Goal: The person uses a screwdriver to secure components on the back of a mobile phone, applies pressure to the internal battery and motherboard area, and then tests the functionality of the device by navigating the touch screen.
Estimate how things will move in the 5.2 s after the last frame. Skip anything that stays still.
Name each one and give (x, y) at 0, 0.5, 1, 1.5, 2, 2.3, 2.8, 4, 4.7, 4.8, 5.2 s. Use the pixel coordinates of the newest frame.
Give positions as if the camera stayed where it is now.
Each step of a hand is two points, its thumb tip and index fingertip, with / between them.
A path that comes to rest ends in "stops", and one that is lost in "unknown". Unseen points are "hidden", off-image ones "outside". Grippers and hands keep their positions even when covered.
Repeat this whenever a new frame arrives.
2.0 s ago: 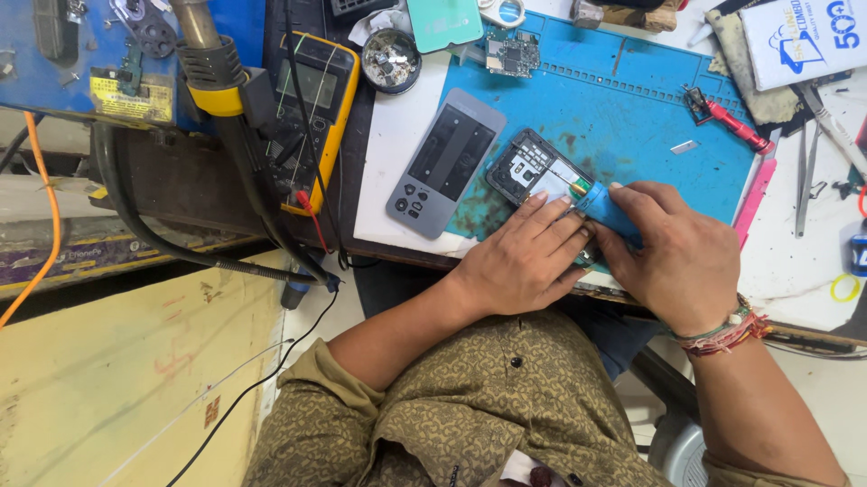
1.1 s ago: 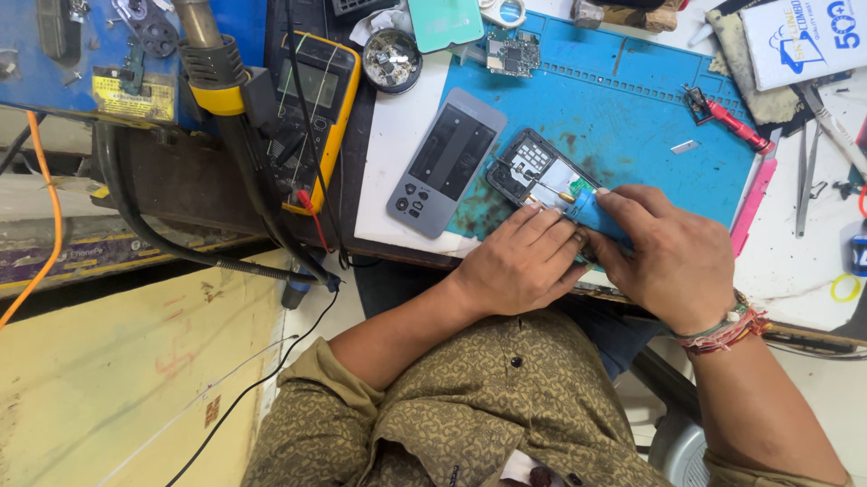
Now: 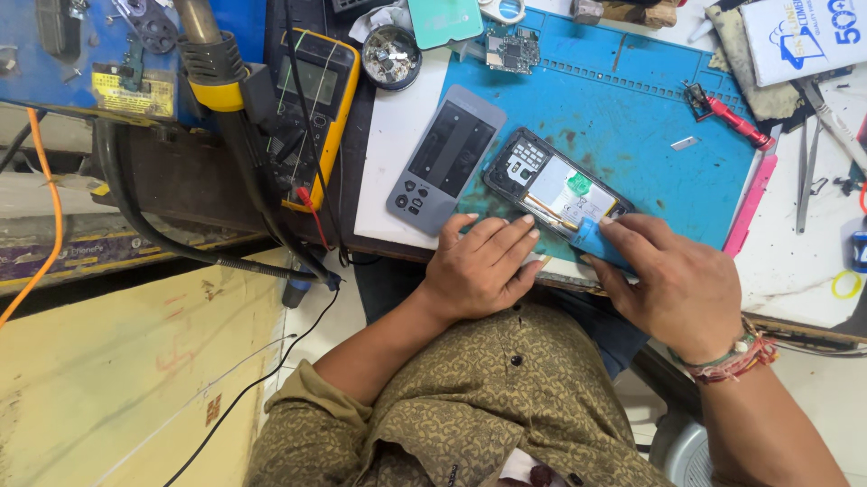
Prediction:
blue electric rotary screwdriver: (603, 246) (597, 247) (594, 247) (598, 252) (636, 276) (656, 294) (679, 317) (706, 294) (675, 281) stops
left hand: (536, 263)/(531, 233) (535, 260)/(530, 235) (535, 260)/(530, 237) (535, 260)/(530, 236) (536, 259)/(531, 237) (536, 259)/(531, 236) (536, 259)/(532, 234) (544, 261)/(550, 228) (602, 274)/(591, 190) stops
right hand: (593, 262)/(604, 226) (587, 265)/(599, 230) (584, 263)/(597, 230) (592, 269)/(601, 235) (627, 294)/(639, 260) (647, 311)/(661, 275) (670, 335)/(685, 300) (682, 296)/(721, 275) (656, 285)/(687, 262) stops

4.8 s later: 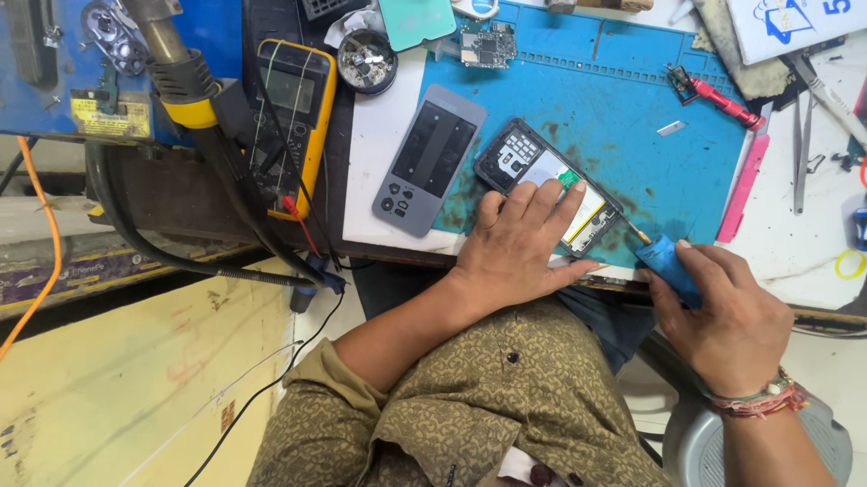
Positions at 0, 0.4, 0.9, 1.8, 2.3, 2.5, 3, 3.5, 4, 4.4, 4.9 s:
blue electric rotary screwdriver: (669, 269) (672, 270) (673, 270) (660, 252) (649, 244) (647, 243) (645, 245) (688, 234) (677, 202) (666, 214) (687, 194)
pink utility knife: (744, 185) (744, 185) (744, 185) (744, 185) (744, 185) (744, 185) (744, 185) (744, 185) (744, 185) (739, 163) (647, 211)
red precision screwdriver: (722, 103) (722, 103) (722, 103) (722, 103) (722, 103) (722, 103) (722, 103) (722, 103) (722, 103) (722, 103) (652, 131)
left hand: (595, 266)/(577, 183) (593, 262)/(577, 185) (592, 263)/(579, 186) (593, 263)/(579, 186) (590, 264)/(567, 176) (590, 264)/(566, 176) (589, 262)/(566, 176) (592, 265)/(568, 185) (540, 231)/(567, 143) (575, 224)/(548, 143) (562, 221)/(519, 161)
right hand: (655, 280)/(684, 250) (656, 277)/(684, 247) (657, 276)/(684, 251) (643, 262)/(669, 230) (634, 254)/(659, 221) (631, 254)/(657, 220) (628, 255)/(654, 224) (661, 235)/(705, 218) (672, 212)/(699, 198) (717, 175)/(746, 176) (640, 221)/(642, 218)

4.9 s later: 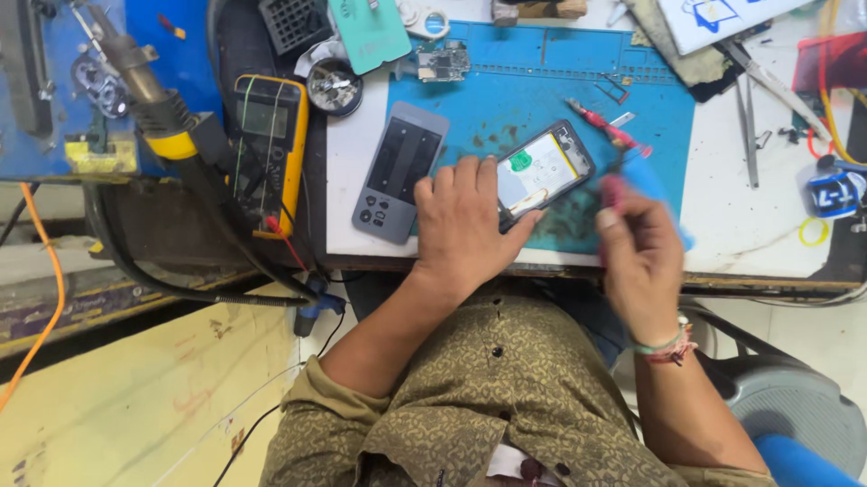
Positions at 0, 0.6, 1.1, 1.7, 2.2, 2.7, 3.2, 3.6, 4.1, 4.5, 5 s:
black smartphone with open back: (528, 176) (545, 204) (535, 200) (545, 194) (554, 192) (548, 188) (536, 201) (553, 194) (555, 197) (555, 191) (543, 195)
blue electric rotary screwdriver: (649, 185) (782, 118) stops
pink utility knife: (610, 203) (609, 157) (663, 175) (632, 260) (626, 241) (620, 221) (613, 202) (605, 210) (627, 202) (645, 195) (667, 186)
red precision screwdriver: (607, 129) (618, 59) stops
left hand: (536, 220)/(491, 166) (520, 287)/(511, 194) (534, 281)/(503, 180) (528, 280)/(487, 172) (541, 293)/(526, 221) (525, 214)/(525, 106) (518, 240)/(480, 176) (512, 237)/(487, 182) (526, 239)/(511, 151) (546, 278)/(514, 187) (528, 268)/(514, 195)
right hand: (608, 214)/(610, 212) (618, 169)/(614, 149) (560, 152)/(552, 133) (538, 275)/(517, 250) (589, 162)/(595, 154) (579, 140)/(581, 141) (519, 187)/(513, 174) (518, 216)/(498, 199) (608, 230)/(609, 226) (600, 168)/(597, 164) (575, 151)/(558, 144)

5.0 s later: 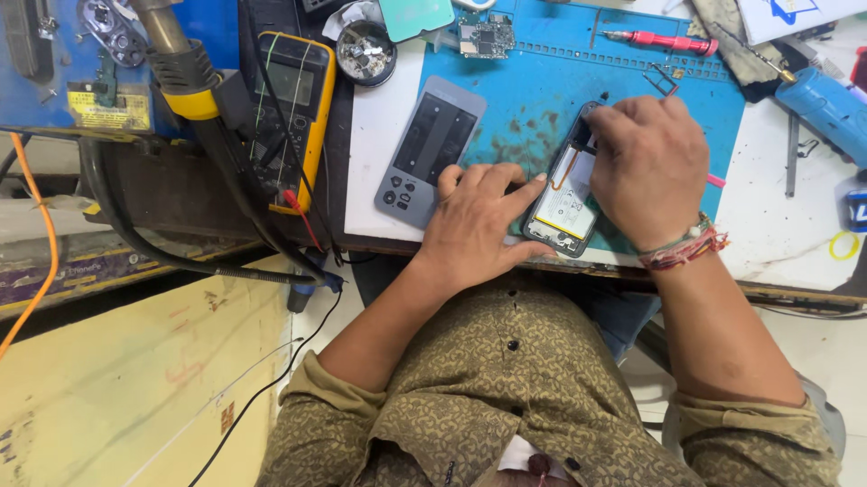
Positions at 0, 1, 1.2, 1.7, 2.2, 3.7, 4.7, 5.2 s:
black smartphone with open back: (572, 183) (588, 172) (588, 172) (571, 185) (582, 172) (578, 168) (593, 181) (594, 184)
pink utility knife: (715, 180) hidden hidden (713, 183) (680, 241) (663, 246) hidden hidden
left hand: (548, 258)/(539, 180) (542, 235)/(530, 231) (527, 195)/(491, 174) (554, 261)/(540, 172) (548, 258)/(542, 173) (537, 251)/(538, 171) (570, 292)/(557, 233) (558, 217)/(556, 105)
right hand: (609, 138)/(591, 128) (563, 235)/(568, 228) (612, 163)/(611, 165) (604, 116)/(599, 113) (554, 217)/(548, 207) (544, 243)/(536, 224) (634, 178)/(638, 175) (617, 142)/(614, 142)

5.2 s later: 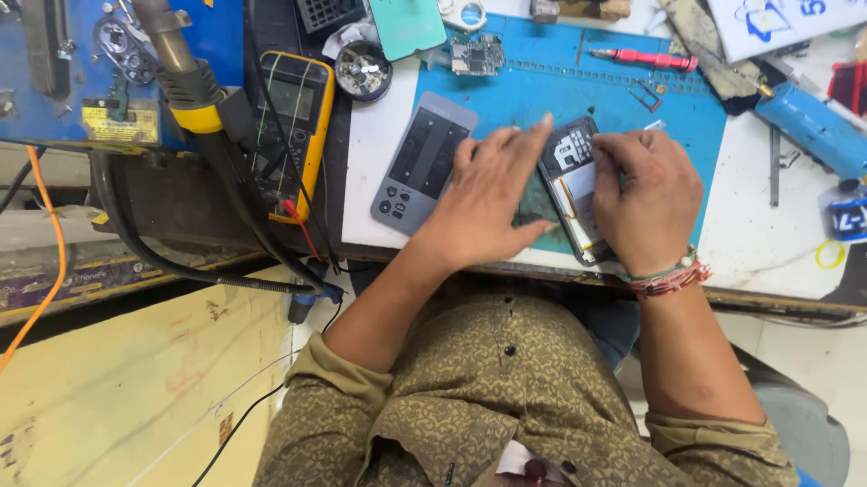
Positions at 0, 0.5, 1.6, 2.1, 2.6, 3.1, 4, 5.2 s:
black smartphone with open back: (580, 189) (566, 203) (563, 188) (555, 196) (553, 197) (555, 196) hidden (556, 199)
left hand: (546, 222)/(540, 114) (538, 244)/(520, 174) (536, 243)/(518, 180) (541, 241)/(516, 181) stops
right hand: (601, 148)/(598, 148) (575, 166)/(573, 159) (550, 196)/(540, 185) (567, 167)/(564, 157) (567, 167)/(568, 163) (578, 163)/(576, 160) (570, 166)/(568, 162) (564, 166)/(562, 162)

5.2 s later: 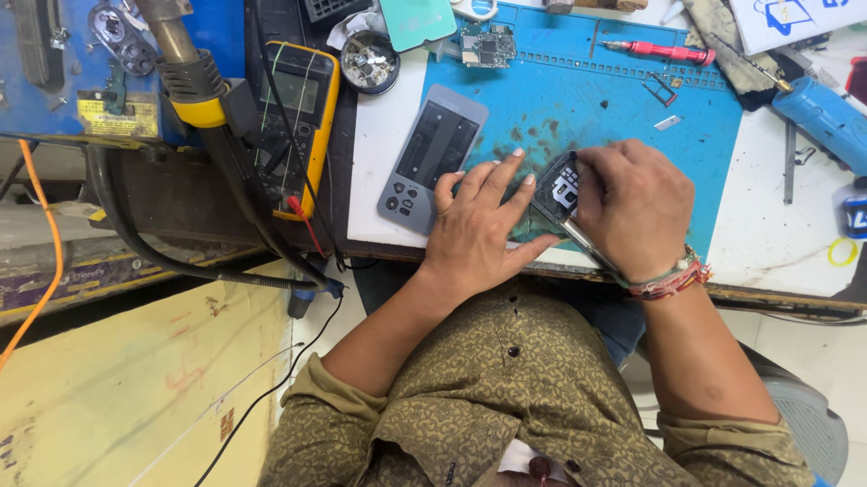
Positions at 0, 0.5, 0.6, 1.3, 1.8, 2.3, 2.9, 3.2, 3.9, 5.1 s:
black smartphone with open back: (569, 200) (571, 180) (573, 181) (599, 214) (595, 211) (613, 218) (533, 203) (530, 201) (541, 201) (545, 202)
left hand: (554, 243)/(527, 182) (547, 245)/(528, 180) (548, 243)/(532, 181) (541, 250)/(506, 253) (535, 239)/(515, 243) (534, 241)/(516, 242) (487, 151)/(580, 175) (465, 137)/(568, 177) (487, 136)/(572, 160) (493, 141)/(577, 164)
right hand: (579, 167)/(577, 163) (555, 213)/(545, 204) (561, 215)/(550, 202) (668, 200)/(653, 192) (588, 265)/(634, 206) (642, 273)/(656, 238) (558, 266)/(545, 248) (587, 241)/(596, 228) (528, 300)/(552, 248) (547, 268)/(594, 215)

